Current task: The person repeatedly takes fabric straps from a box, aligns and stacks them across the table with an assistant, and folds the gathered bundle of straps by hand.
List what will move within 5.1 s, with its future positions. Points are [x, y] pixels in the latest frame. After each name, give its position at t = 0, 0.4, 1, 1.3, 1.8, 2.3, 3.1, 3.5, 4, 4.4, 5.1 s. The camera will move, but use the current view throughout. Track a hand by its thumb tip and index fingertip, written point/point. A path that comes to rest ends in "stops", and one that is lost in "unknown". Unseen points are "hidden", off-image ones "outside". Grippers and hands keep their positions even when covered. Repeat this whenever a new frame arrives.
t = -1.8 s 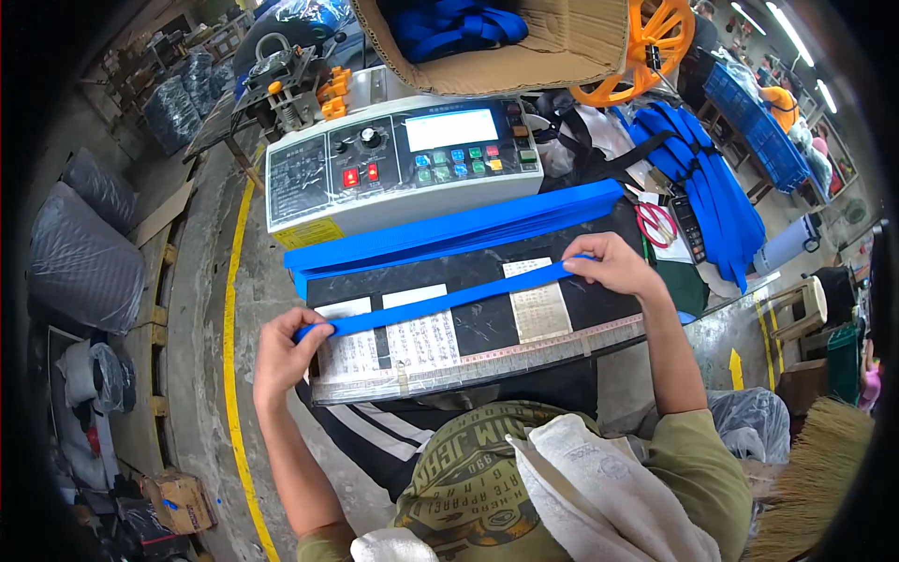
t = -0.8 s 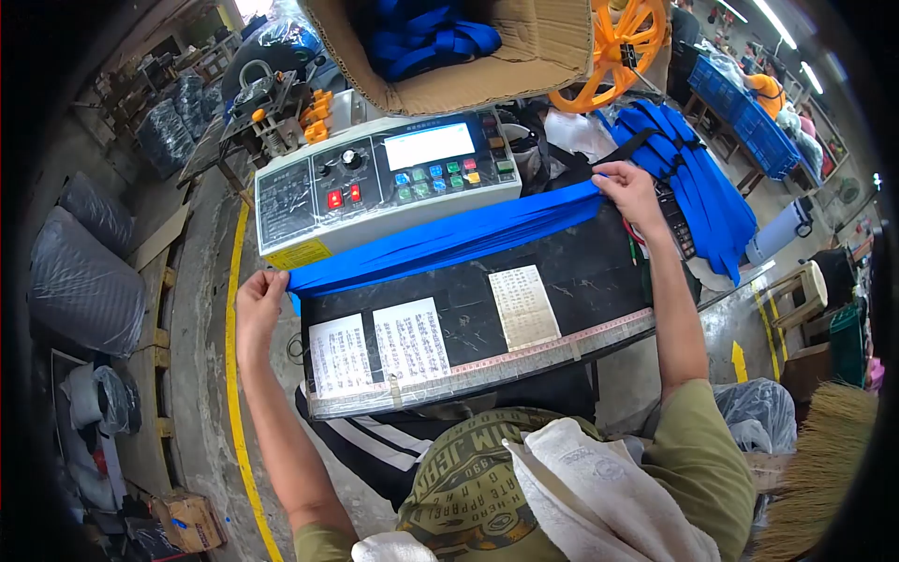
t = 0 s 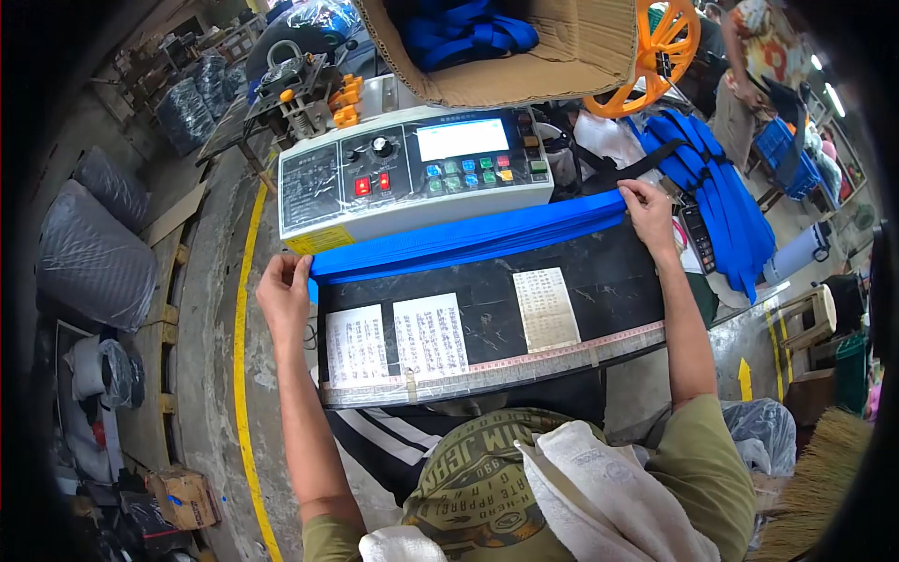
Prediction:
bundle of blue fabric straps: [468, 242] [470, 241] [480, 237] [480, 239] [477, 239] [480, 250] [483, 262] [481, 265] [481, 269] stops
left hand: [305, 255]/[300, 264] [318, 253]/[307, 242] [474, 244]/[476, 233] [472, 243]/[470, 235] [471, 238]/[470, 232] [473, 257]/[472, 242] [484, 289]/[490, 251] [493, 293]/[492, 245] [495, 295]/[492, 245] [495, 303]/[492, 251] [494, 303]/[491, 250]
right hand: [619, 191]/[616, 186] [622, 187]/[620, 179] [622, 190]/[619, 182] [623, 191]/[619, 185] [554, 215]/[556, 209] [557, 247]/[549, 224] [558, 281]/[548, 232] [556, 282]/[541, 234] [559, 286]/[540, 242] [586, 220]/[586, 202] [550, 254]/[549, 241]

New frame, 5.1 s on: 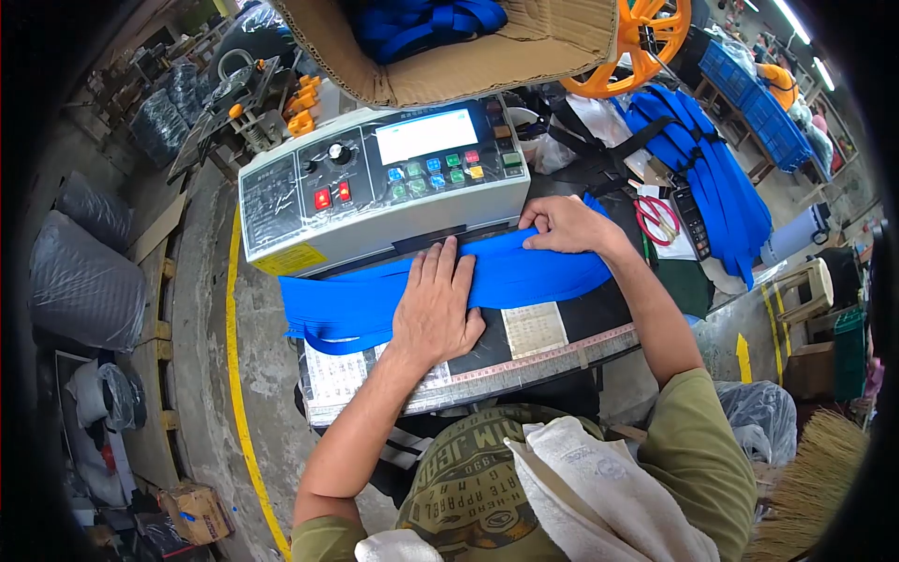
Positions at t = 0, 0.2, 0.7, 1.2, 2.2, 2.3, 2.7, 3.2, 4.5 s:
bundle of blue fabric straps: [457, 277] [456, 280] [444, 299] [445, 266] [445, 291] [443, 286] [439, 282] [437, 278] [467, 264]
left hand: [473, 309]/[466, 254] [471, 309]/[464, 254] [446, 326]/[444, 271] [447, 290]/[439, 237] [443, 323]/[444, 265] [436, 315]/[428, 259] [359, 336]/[323, 278] [343, 333]/[312, 281] [549, 270]/[539, 222]
right hand: [531, 250]/[530, 236] [537, 246]/[533, 230] [532, 306]/[526, 241] [584, 249]/[564, 200] [560, 274]/[552, 226] [561, 280]/[551, 232] [568, 275]/[556, 230] [574, 266]/[560, 218] [609, 259]/[590, 215]

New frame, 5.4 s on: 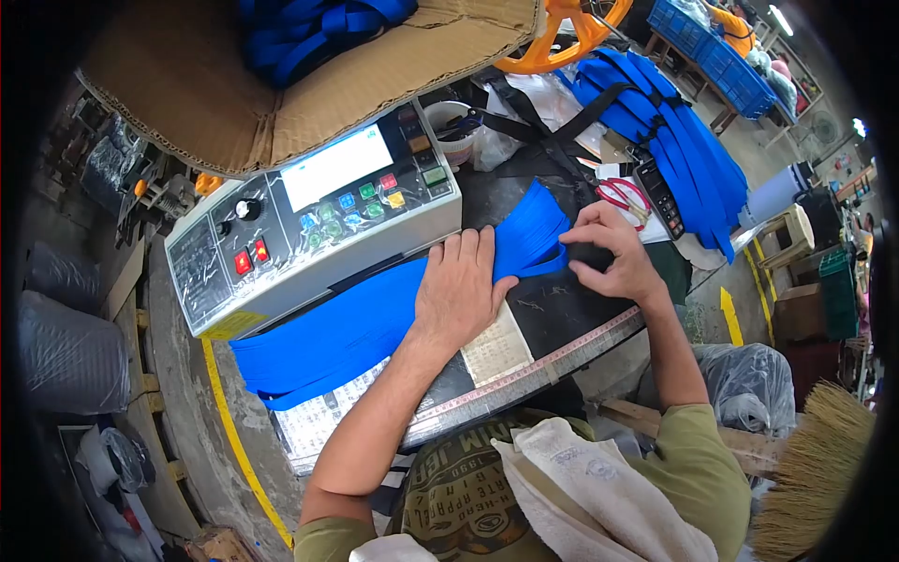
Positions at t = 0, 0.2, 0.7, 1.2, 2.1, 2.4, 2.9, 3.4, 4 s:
right hand: [571, 262]/[575, 249] [571, 268]/[575, 258] [567, 246]/[572, 232] [583, 241]/[576, 209] [582, 261]/[582, 245] [568, 257]/[573, 244] [568, 267]/[578, 251] [571, 268]/[580, 259] [574, 260]/[583, 244]

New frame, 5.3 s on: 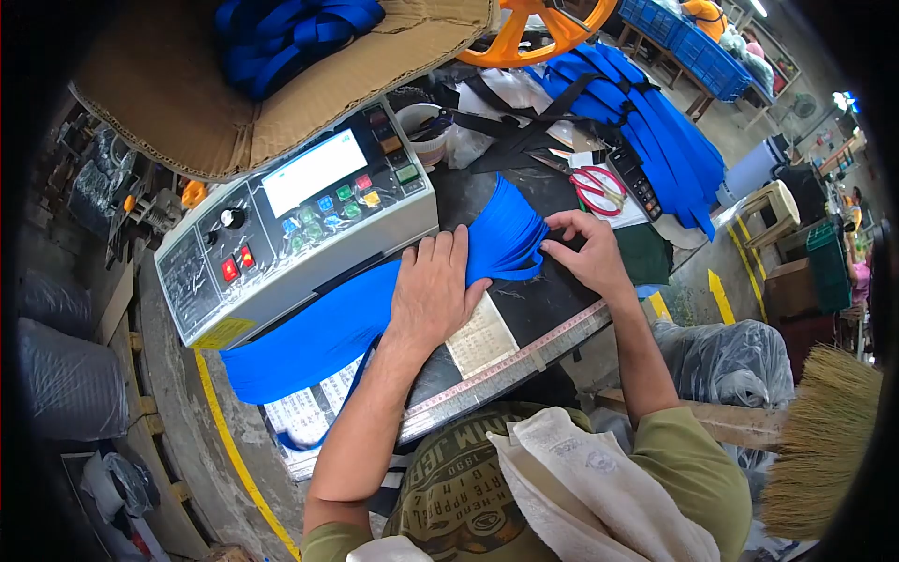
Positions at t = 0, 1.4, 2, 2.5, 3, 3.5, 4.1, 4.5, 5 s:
right hand: [546, 247]/[548, 223] [542, 245]/[547, 234] [542, 237]/[512, 168] [509, 301]/[465, 229] [531, 267]/[500, 220] [550, 269]/[520, 219] [546, 264]/[546, 232] [525, 289]/[519, 272] [528, 281]/[520, 267]

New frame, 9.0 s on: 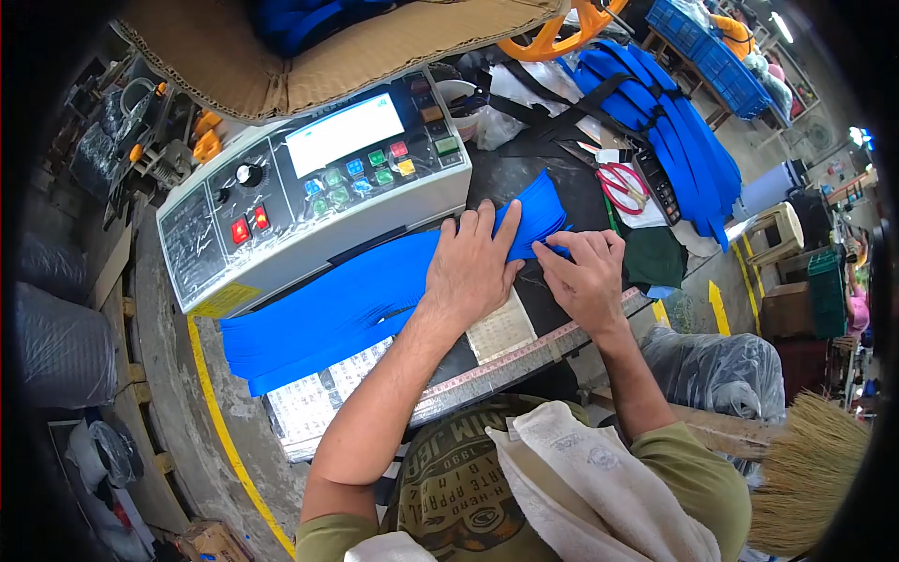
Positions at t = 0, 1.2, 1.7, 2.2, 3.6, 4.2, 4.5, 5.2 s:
right hand: [549, 265]/[541, 250] [547, 261]/[539, 244] [546, 261]/[536, 242] [546, 259]/[536, 240] [546, 259]/[536, 237] stops

